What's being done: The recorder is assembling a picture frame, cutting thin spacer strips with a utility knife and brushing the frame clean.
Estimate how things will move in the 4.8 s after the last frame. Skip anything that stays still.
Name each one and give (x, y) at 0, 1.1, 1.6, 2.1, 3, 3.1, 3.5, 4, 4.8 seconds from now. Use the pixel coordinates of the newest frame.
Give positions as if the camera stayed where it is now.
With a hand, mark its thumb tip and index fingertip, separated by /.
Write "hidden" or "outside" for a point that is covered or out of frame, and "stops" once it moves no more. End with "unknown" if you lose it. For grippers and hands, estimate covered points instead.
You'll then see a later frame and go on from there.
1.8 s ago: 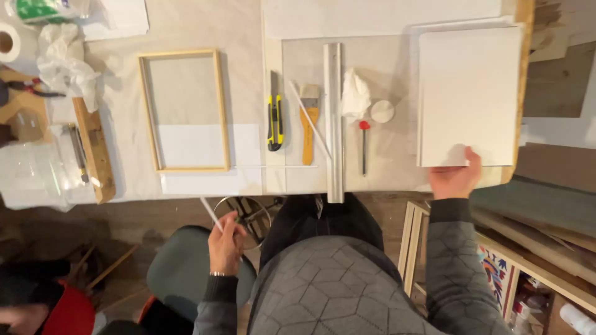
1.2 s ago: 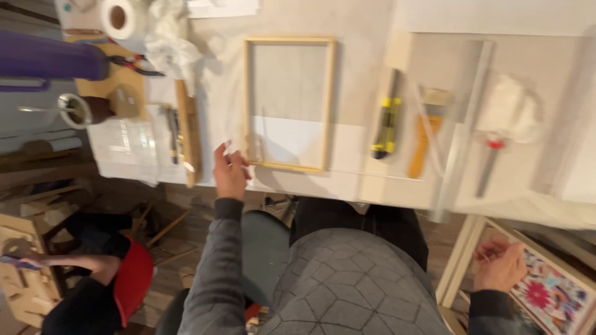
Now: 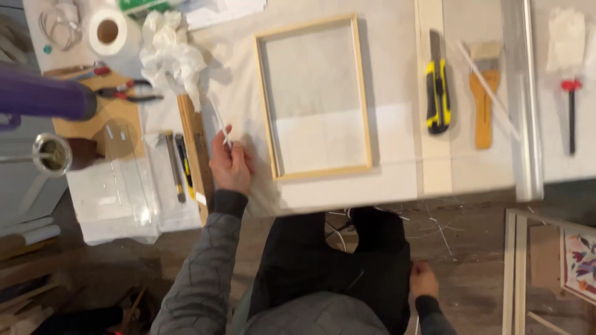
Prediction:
thin white spacer strip: (222, 126) (228, 145) (251, 137) (245, 122) (236, 125) (232, 126) (234, 133) (245, 131) (241, 130)
left hand: (235, 144)/(230, 127) (235, 164)/(240, 154) (253, 150)/(255, 146) (246, 141)/(249, 139) (236, 140)/(239, 140) (236, 144)/(238, 143) (235, 147)/(237, 147) (244, 140)/(247, 139) (243, 139)/(245, 137)
right hand: (413, 265)/(415, 264) (369, 168)/(374, 156) (367, 144)/(376, 127) (368, 125)/(376, 111) (365, 126)/(367, 105) (364, 130)/(366, 109) (361, 135)/(365, 109) (370, 126)/(375, 97) (367, 123)/(376, 100)

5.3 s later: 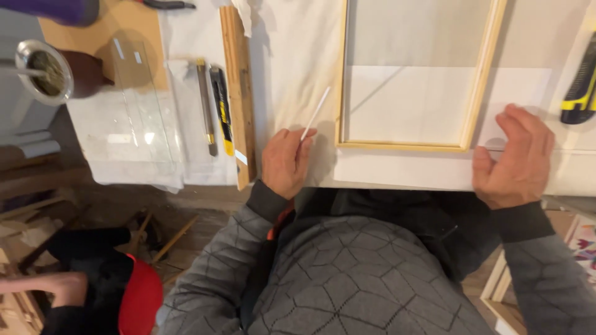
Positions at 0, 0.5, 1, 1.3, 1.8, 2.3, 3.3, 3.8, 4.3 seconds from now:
thin white spacer strip: (309, 126) (287, 148) (294, 144) (303, 142) (390, 180) (437, 151) (398, 152) (400, 155) (393, 151)
left hand: (309, 138)/(313, 130) (293, 142)/(293, 133) (294, 148)/(294, 135) (297, 150)/(298, 140) (363, 174)/(375, 158) (322, 157)/(319, 148) (306, 148)/(306, 136) stops
right hand: (481, 142)/(503, 115) (470, 145)/(497, 127) (467, 147)/(485, 126) (464, 154)/(481, 138) (445, 192)/(451, 179) (490, 171)/(493, 169) (456, 153)/(459, 150) (462, 158)/(465, 158) (448, 156)/(451, 155)

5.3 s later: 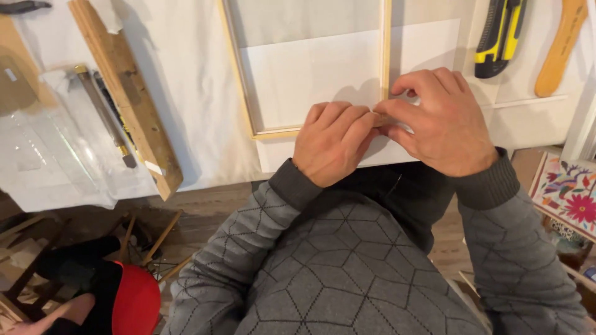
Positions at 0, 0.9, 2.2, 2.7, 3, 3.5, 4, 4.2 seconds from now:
thin white spacer strip: (303, 127) (301, 127) (295, 129) (300, 127) (298, 128) (303, 127) (236, 135) (192, 166)
large yellow and black utility knife: (501, 30) (501, 30) (501, 30) (501, 30) (501, 30) (501, 30) (504, 46) (499, 50)
left hand: (372, 134)/(377, 113) (372, 132)/(382, 113) (363, 137)/(370, 118) (370, 130)/(367, 115) (370, 129)/(366, 115) (365, 131)/(361, 120) (247, 138)/(242, 137) (177, 168)/(166, 165)
right hand: (387, 128)/(383, 106) (390, 124)/(384, 105) (382, 134)/(382, 114) (384, 131)/(385, 117) (381, 133)/(385, 114) (407, 131)/(415, 104) (478, 52)/(512, 43) (484, 43)/(499, 47)

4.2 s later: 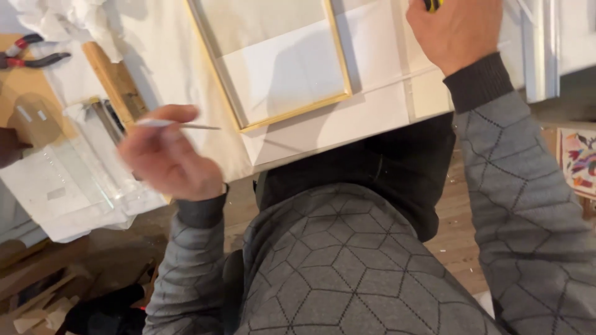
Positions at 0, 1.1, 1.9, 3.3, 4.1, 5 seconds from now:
thin white spacer strip: (177, 125) (384, 115) (386, 111) (379, 117) (322, 102) (319, 101)
large yellow and black utility knife: (432, 5) (457, 151) (444, 146) (478, 25) (481, 31) (481, 31)
left hand: (165, 127)/(155, 122) (412, 111)/(437, 93) (412, 113)/(440, 91) (407, 123)/(424, 96) (218, 124)/(226, 104) (300, 124)/(309, 103)
right hand: (424, 6)/(438, 6) (454, 164)/(473, 134) (454, 159)/(458, 129) (500, 47)/(515, 29) (377, 87)/(380, 82) (368, 113)/(362, 84)

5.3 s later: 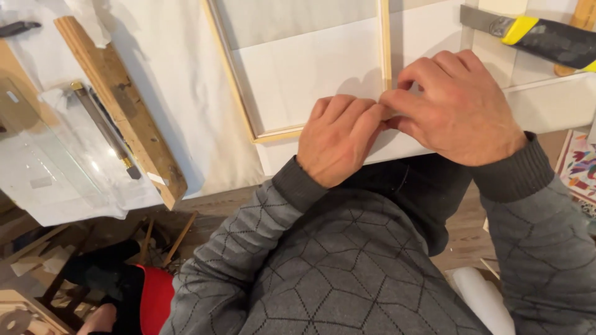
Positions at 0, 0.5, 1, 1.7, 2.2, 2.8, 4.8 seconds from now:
light wooden picture frame: (305, 45) (305, 45) (305, 45) (305, 45) (305, 45) (305, 45) (363, 17)
thin white spacer strip: (303, 128) (302, 128) (332, 118) (323, 122) (323, 122) (320, 121) outside
left hand: (381, 126)/(387, 104) (377, 126)/(386, 107) (330, 133)/(326, 114) (289, 142)/(282, 127) (286, 143)/(287, 128) (265, 141)/(227, 108) (247, 160)/(253, 118)
right hand: (392, 122)/(392, 102) (391, 118)/(391, 96) (398, 131)/(400, 89) (383, 129)/(394, 101) (387, 134)/(398, 106) (377, 124)/(395, 94) outside

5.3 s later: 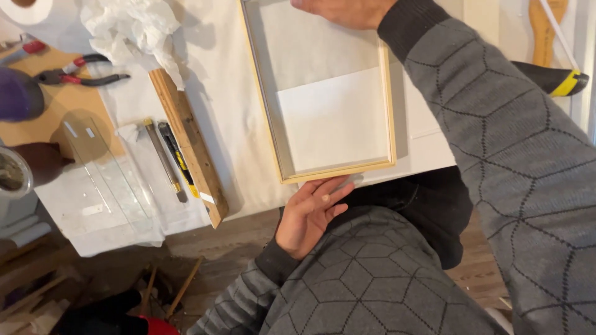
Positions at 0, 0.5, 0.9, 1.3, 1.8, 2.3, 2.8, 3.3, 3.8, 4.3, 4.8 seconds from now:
light wooden picture frame: (349, 94) (323, 116) stops
thin white spacer strip: (433, 130) (433, 130) (485, 137) (504, 161) (387, 198) (331, 186) (323, 182) (324, 181) (326, 183) (357, 171) (370, 175)
left hand: (323, 197)/(334, 172) (322, 194)/(332, 173) (338, 202)/(345, 197) (266, 187)/(262, 178) (263, 192)/(254, 184) (270, 196)/(261, 187) (267, 195)/(261, 186) (270, 198)/(276, 175) (275, 198)/(283, 183) (268, 196)/(283, 183) (270, 193)/(283, 180)

